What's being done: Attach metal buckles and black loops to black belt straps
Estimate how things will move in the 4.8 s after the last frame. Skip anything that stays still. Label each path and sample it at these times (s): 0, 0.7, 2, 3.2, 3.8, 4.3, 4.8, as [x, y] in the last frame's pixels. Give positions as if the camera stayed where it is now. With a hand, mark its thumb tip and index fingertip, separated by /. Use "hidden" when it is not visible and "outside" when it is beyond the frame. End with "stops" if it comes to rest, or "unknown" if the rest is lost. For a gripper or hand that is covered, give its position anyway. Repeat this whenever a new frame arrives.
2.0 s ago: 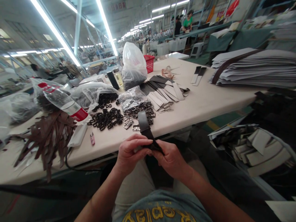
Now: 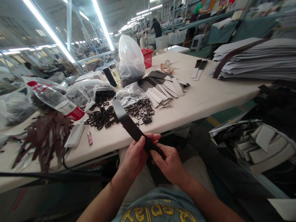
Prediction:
black belt strap with buckle: [135, 131] [130, 133] [143, 130] [175, 96] [200, 86] [197, 81] [201, 84]
small black loop: [148, 144] [150, 150] [150, 145] [181, 105] hidden hidden hidden
left hand: [143, 137]/[149, 135] [147, 149]/[154, 143] [145, 142]/[154, 133] [163, 161]/[169, 156] [163, 172]/[171, 167] [169, 173]/[172, 167] [168, 164]/[170, 159]
right hand: [152, 149]/[152, 156] [149, 152]/[146, 155] [151, 147]/[147, 148] [181, 107]/[181, 111] [206, 91]/[206, 93] [204, 86]/[207, 85] [178, 89]/[181, 89]

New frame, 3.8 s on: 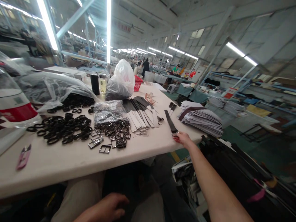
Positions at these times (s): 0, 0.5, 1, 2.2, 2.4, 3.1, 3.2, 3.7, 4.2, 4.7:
black strap with pale backing: hidden hidden [154, 115] [150, 122] [150, 126] [135, 173] [133, 181] [136, 178] [133, 176] [83, 206]
left hand: [121, 216]/[131, 207] [127, 218]/[132, 208] [130, 204]/[132, 196] [127, 212]/[131, 205] [135, 193]/[138, 185] [140, 179]/[141, 176] [138, 189]/[139, 188] [141, 213]/[140, 202] [137, 205]/[132, 221] [78, 187]/[85, 203]
right hand: [174, 129]/[174, 131] [173, 125]/[175, 124] [156, 120]/[158, 120] [160, 138]/[156, 134] [161, 140]/[158, 134] [153, 176]/[150, 167] [144, 164]/[140, 160] [138, 158]/[139, 157] [138, 168]/[138, 163] outside

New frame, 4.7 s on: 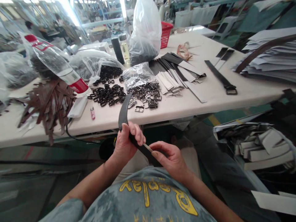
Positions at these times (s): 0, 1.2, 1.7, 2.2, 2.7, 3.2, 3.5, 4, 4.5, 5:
black strap with pale backing: [132, 138] [113, 126] [123, 132] [123, 132] [121, 130] [121, 129] [123, 128] [122, 128] [126, 128] [127, 129]
left hand: [125, 122]/[132, 135] [104, 122]/[118, 112] [119, 129]/[128, 126] [120, 132]/[128, 128] [118, 131]/[128, 129] [120, 130]/[128, 126] [121, 129]/[126, 125] [123, 129]/[127, 125] [123, 129]/[127, 124] [123, 129]/[129, 123]
right hand: [151, 151]/[148, 151] [145, 149]/[149, 150] [142, 152]/[146, 154] [142, 151]/[140, 144] [136, 146]/[135, 141] [132, 141]/[130, 135] [131, 139]/[128, 130] [134, 138]/[129, 138] [130, 131]/[132, 123] [129, 133]/[129, 124]

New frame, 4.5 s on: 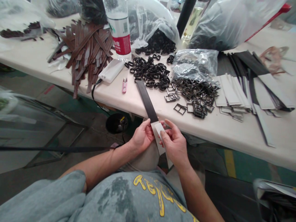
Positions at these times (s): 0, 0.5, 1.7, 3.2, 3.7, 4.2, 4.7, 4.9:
black strap with pale backing: [155, 123] [155, 124] [156, 122] [148, 116] stops
left hand: [150, 121]/[159, 119] [150, 121]/[160, 118] [156, 121]/[160, 120] [147, 115]/[151, 113] stops
right hand: [161, 131]/[163, 121] [157, 131]/[160, 119] [158, 134]/[164, 122] [164, 148]/[163, 151] [163, 147]/[163, 150] [160, 145]/[160, 147] [161, 145]/[160, 143] [162, 151]/[161, 154]

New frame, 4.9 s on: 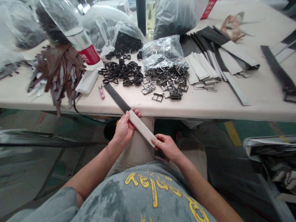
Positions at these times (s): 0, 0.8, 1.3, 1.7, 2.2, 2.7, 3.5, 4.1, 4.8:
black strap with pale backing: [130, 112] [137, 120] [140, 120] [141, 121] [141, 121] [145, 126] [155, 126] [161, 139] [195, 131]
left hand: [128, 112]/[133, 110] [140, 119]/[143, 120] [143, 120]/[145, 120] [143, 120]/[145, 119] [143, 119]/[145, 118] [127, 105]/[131, 103] [131, 100]/[132, 98] [151, 142]/[154, 135] [164, 155]/[168, 144]
right hand: [151, 140]/[152, 144] [158, 153]/[167, 161] [160, 155]/[165, 162] [159, 155]/[166, 162] [156, 155]/[155, 161] [167, 156]/[164, 161] [163, 143]/[160, 147] [158, 146]/[153, 130] [195, 140]/[186, 121]

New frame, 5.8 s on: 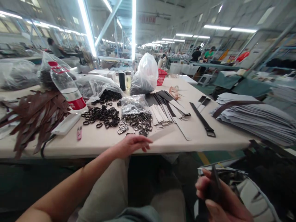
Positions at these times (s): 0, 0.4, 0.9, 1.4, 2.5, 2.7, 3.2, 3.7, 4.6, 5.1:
black strap with pale backing: [215, 185] [160, 166] [131, 175] [126, 179] [144, 171] [139, 166] [137, 170] [137, 175] [143, 165] [142, 156]
small black loop: hidden hidden hidden hidden [98, 124] [111, 134] [128, 158] [135, 172] hidden hidden
white backing paper strip: [161, 134] [145, 105] stops
rectangular metal buckle: [131, 134] [131, 134] [131, 134] [131, 134] [131, 134] [131, 134] [131, 134] [131, 134] [130, 135] [126, 148]
left hand: [148, 142]/[152, 142] [149, 136]/[149, 143] [124, 167]/[126, 176] [121, 181]/[122, 170] [99, 126]/[100, 128] [109, 135]/[109, 138] [126, 161]/[125, 160] [131, 174]/[134, 169] [131, 148]/[133, 138] [126, 147]/[124, 149]
right hand: [204, 191]/[205, 173] [156, 170]/[158, 156] [129, 180]/[130, 167] [126, 180]/[125, 181] [143, 174]/[144, 171] [138, 167]/[137, 165] [136, 170]/[135, 169] [137, 178]/[136, 176] [144, 169]/[142, 176] [141, 162]/[138, 162]

